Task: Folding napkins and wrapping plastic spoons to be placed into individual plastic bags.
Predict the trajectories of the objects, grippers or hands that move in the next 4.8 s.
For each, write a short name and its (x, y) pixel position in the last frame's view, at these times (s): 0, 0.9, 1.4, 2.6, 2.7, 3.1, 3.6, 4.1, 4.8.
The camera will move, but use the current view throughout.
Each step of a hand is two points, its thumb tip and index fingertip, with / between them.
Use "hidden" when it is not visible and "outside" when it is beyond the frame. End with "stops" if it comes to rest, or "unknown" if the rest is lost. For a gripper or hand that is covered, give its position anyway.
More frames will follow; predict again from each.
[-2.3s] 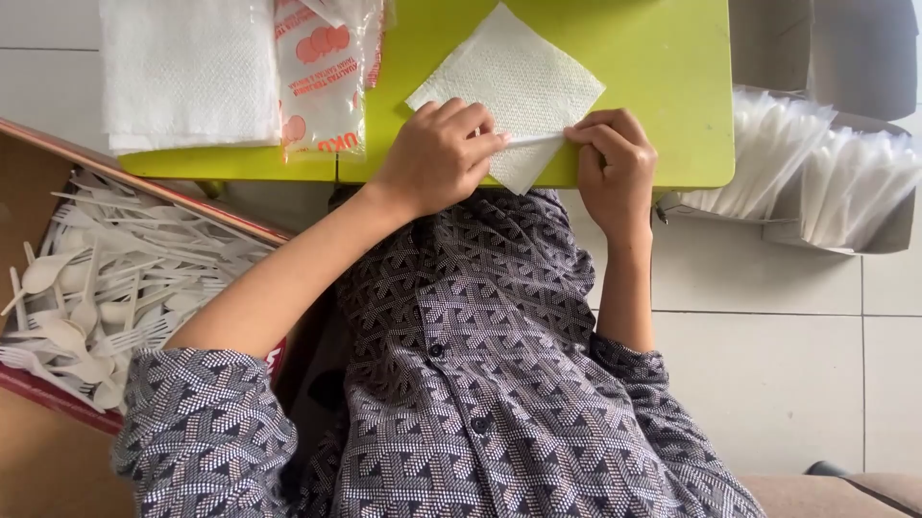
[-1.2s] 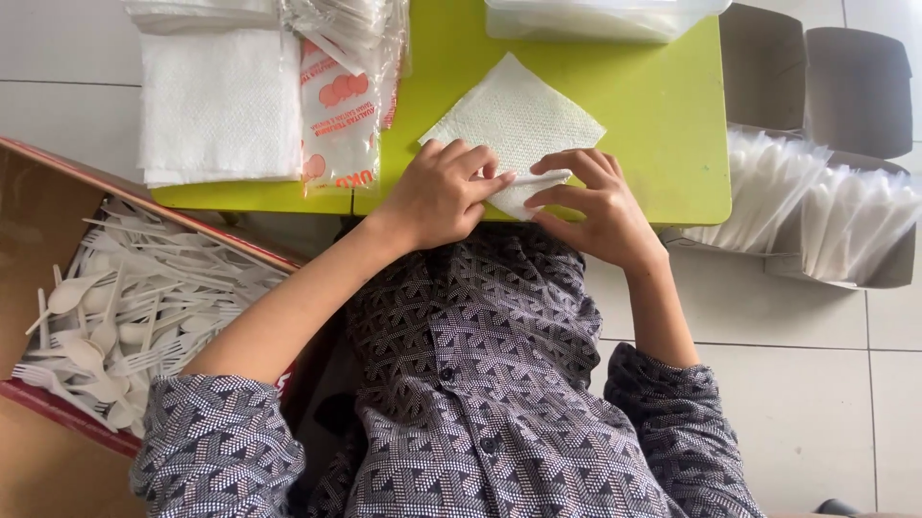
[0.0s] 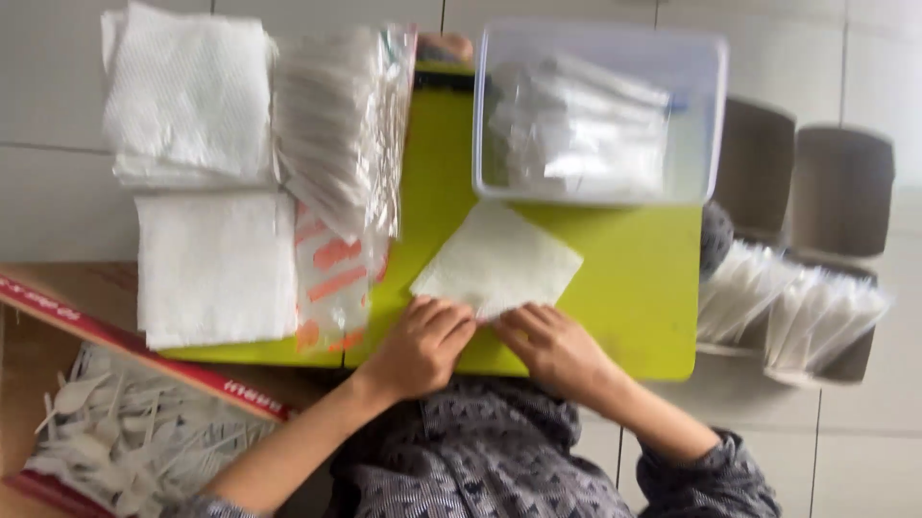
white paper napkin: (496, 265) (491, 283) (495, 274) (488, 281) (485, 283) (486, 291) (490, 287) stops
white plastic spoon and fork pair: (486, 318) (482, 327) (491, 320) (484, 327) (484, 329) (481, 334) (473, 325) (469, 317) (469, 301)
left hand: (461, 330)/(479, 320) (459, 337)/(472, 328) (471, 382)/(469, 322) (459, 324)/(462, 314) (459, 321)/(462, 314) (454, 359)/(471, 321) (435, 332)/(439, 320) (434, 312)/(428, 299) (412, 302)/(426, 289)
right hand: (507, 331)/(499, 330) (509, 346)/(500, 328) (494, 405)/(508, 326) (504, 362)/(501, 335) (503, 351)/(501, 338) (503, 344)/(501, 334) (513, 332)/(510, 326) (526, 329)/(508, 310) (532, 319)/(523, 313)

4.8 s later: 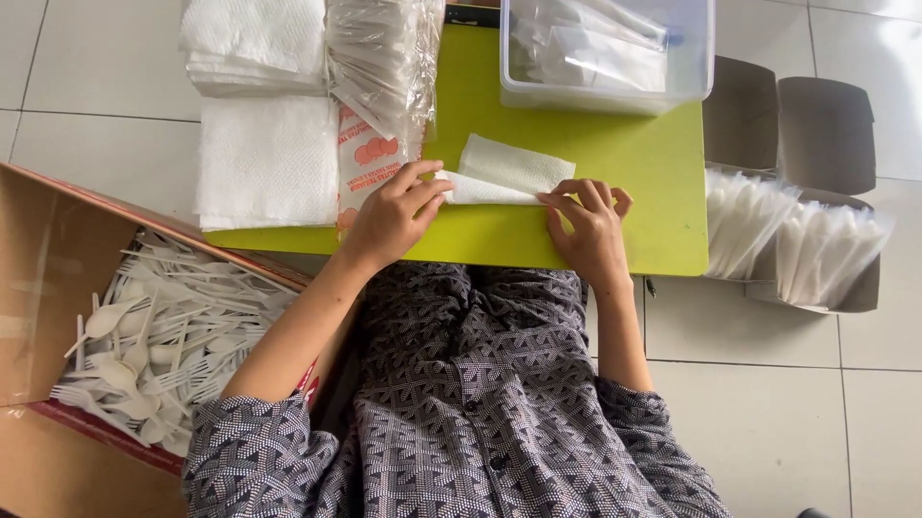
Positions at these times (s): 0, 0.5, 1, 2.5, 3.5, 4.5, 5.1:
white paper napkin: (507, 174) (502, 187) (503, 191) (501, 195) (491, 197) (492, 192) (507, 182)
left hand: (439, 199)/(451, 183) (440, 198)/(443, 189) (452, 216)/(458, 195) (440, 206)/(448, 200) (432, 192)/(442, 175) (439, 195)/(443, 187) (452, 214)/(450, 177)
right hand: (548, 208)/(540, 199) (556, 203)/(549, 197) (553, 204)/(545, 190) (562, 203)/(554, 185) (548, 201)/(548, 196) (544, 203)/(546, 194) (571, 174)/(563, 170)

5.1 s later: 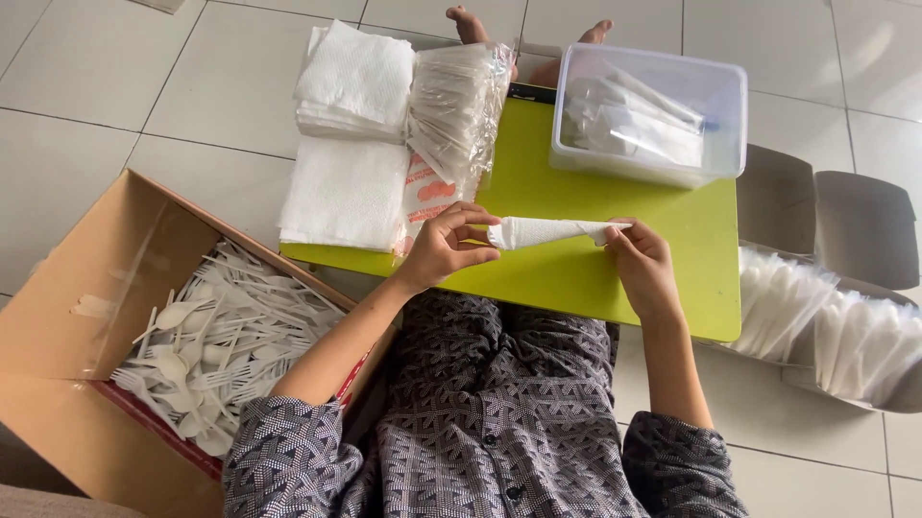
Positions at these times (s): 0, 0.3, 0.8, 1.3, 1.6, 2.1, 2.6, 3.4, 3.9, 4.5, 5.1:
white paper napkin: (550, 232) (553, 233) (562, 228) (557, 223) (551, 220) (595, 225) (523, 242) (526, 263) (570, 250) (681, 248) (647, 268)
white plastic spoon and fork pair: (547, 232) (549, 233) (559, 229) (553, 224) (548, 221) (595, 225) (569, 240) (526, 263) (580, 258) (681, 248) (647, 268)
small clear plastic bag: hidden hidden hidden hidden hidden hidden hidden (429, 248) (476, 304) (486, 303) (489, 325)
left hand: (498, 255)/(500, 222) (498, 252)/(499, 229) (504, 253)/(507, 238) (501, 241)/(503, 248) (485, 227)/(489, 239) (391, 199)/(397, 181) (405, 262)/(412, 253) (399, 287)/(408, 276) (455, 293)/(459, 278) (488, 297)/(461, 242) (496, 320)/(480, 256)
right hand: (609, 229)/(602, 226) (609, 223)/(606, 230) (613, 209)/(611, 218) (615, 202)/(609, 198) (612, 208)/(611, 201) (613, 212)/(616, 197) (532, 247)/(512, 231) (494, 264)/(482, 254) (575, 255)/(571, 242) (564, 260)/(548, 273) (536, 301)/(533, 313)

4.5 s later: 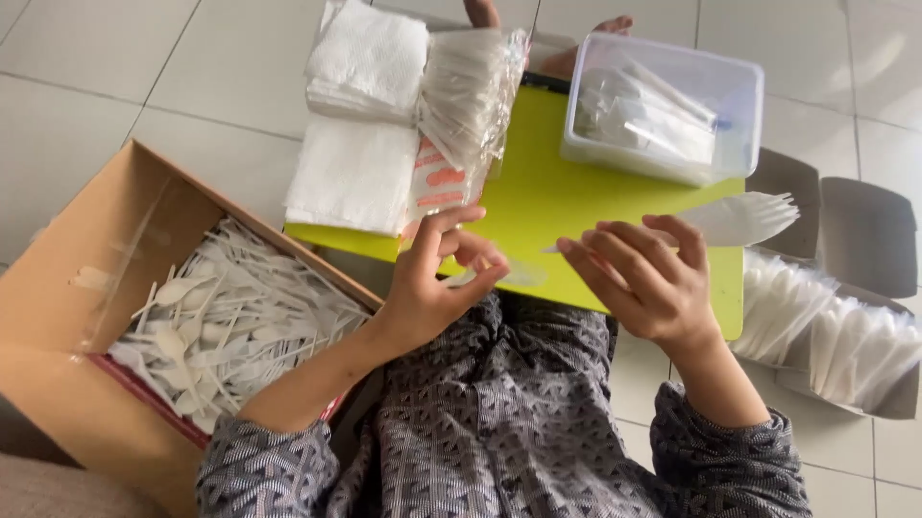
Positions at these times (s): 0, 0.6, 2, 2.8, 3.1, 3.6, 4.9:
white paper napkin: (706, 226) (654, 241) (569, 242) (505, 234) (510, 232) (498, 233) (491, 290)
white plastic spoon and fork pair: (706, 226) (654, 241) (569, 242) (505, 234) (510, 232) (498, 233) (491, 290)
small clear plastic bag: (501, 275) (494, 293) (495, 294) (485, 297) (492, 291) (485, 300) (505, 308)
left hand: (503, 270)/(480, 211) (510, 293)/(497, 228) (504, 284)/(511, 271) (504, 273)/(511, 255) (506, 274)/(510, 254) (504, 275)/(506, 255) (493, 247)/(481, 213)
right hand: (584, 235)/(567, 247) (551, 277)/(548, 288) (620, 245)/(625, 191) (573, 223)/(566, 206) (571, 224)/(563, 211) (545, 206)/(527, 192) (479, 257)/(480, 240)

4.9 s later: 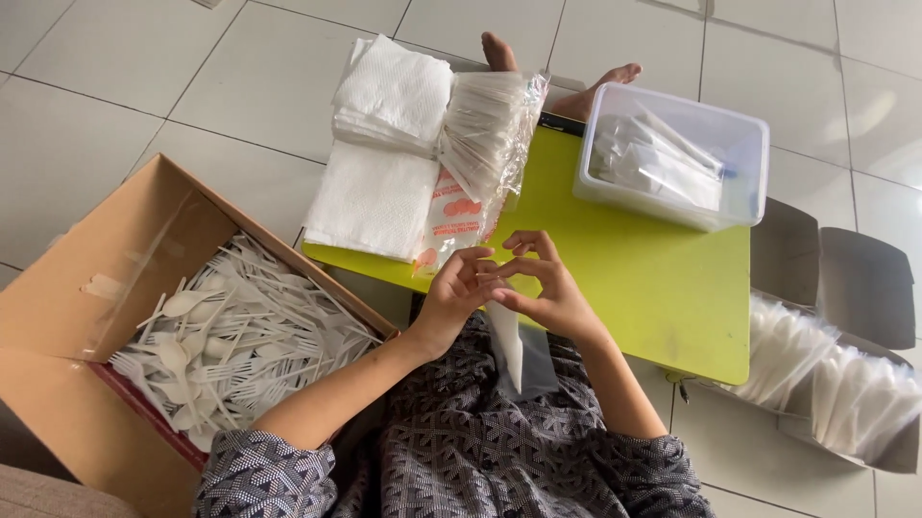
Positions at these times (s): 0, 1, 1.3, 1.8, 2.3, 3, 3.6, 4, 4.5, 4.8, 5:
white paper napkin: (506, 331) (715, 170) (698, 171) (688, 166) (679, 151) hidden hidden hidden hidden hidden hidden
white plastic spoon and fork pair: (506, 331) (715, 170) (698, 171) (688, 166) (679, 151) hidden hidden hidden hidden hidden hidden
small clear plastic bag: (519, 350) (714, 173) (697, 174) (687, 169) (678, 154) hidden hidden hidden hidden hidden hidden
white plastic fork: hidden hidden hidden hidden hidden hidden hidden (262, 254) (244, 255) (240, 254) (252, 261)
left hand: (504, 286)/(492, 252) (652, 164)/(676, 161) (640, 158)/(648, 157) (650, 158)/(638, 165) (624, 147)/(610, 149) (267, 379)/(270, 348) (286, 367)/(275, 354) (260, 370)/(249, 358) (240, 385)/(252, 371) (265, 335)/(256, 310) (243, 332)/(248, 305)
right hand: (490, 295)/(491, 278) (696, 207)/(713, 201) (689, 202)/(703, 194) (684, 184)/(701, 182) (715, 180)/(721, 180) (245, 262)/(221, 255) (285, 283)/(254, 272) (289, 288)/(256, 272) (248, 265)/(232, 232) (232, 261)/(233, 252) (245, 261)/(245, 252)

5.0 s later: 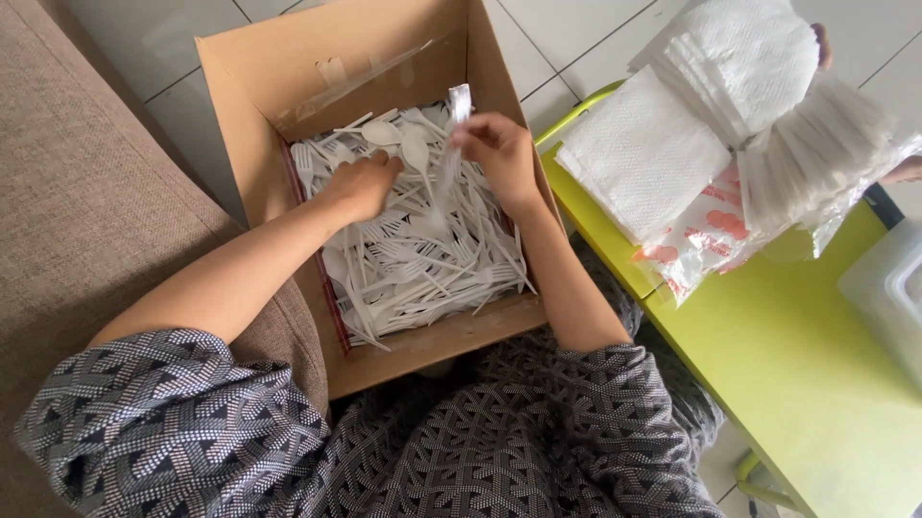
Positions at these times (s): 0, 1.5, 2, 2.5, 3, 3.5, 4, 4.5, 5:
white plastic fork: (452, 141) (459, 128) (444, 140) (437, 145) (430, 159) (434, 156) (568, 227) (734, 294) (711, 294)
white plastic spoon: hidden hidden (432, 137) (434, 149) (431, 162) (434, 155) (570, 229) (737, 294) (714, 298)
left hand: (379, 191)/(396, 169) (399, 166)/(397, 148) (431, 125)/(410, 106) (431, 139)/(433, 129) (433, 133)/(432, 124) (428, 79)/(434, 115) (559, 176)/(605, 113) (660, 261)/(635, 270) (626, 227)/(627, 176)
right hand: (452, 138)/(457, 129) (481, 151)/(493, 151) (484, 176)/(463, 148) (468, 184)/(454, 161) (445, 191)/(440, 188) (457, 179)/(440, 183) (578, 240)/(566, 234) (740, 320)/(735, 301) (720, 322)/(711, 305)

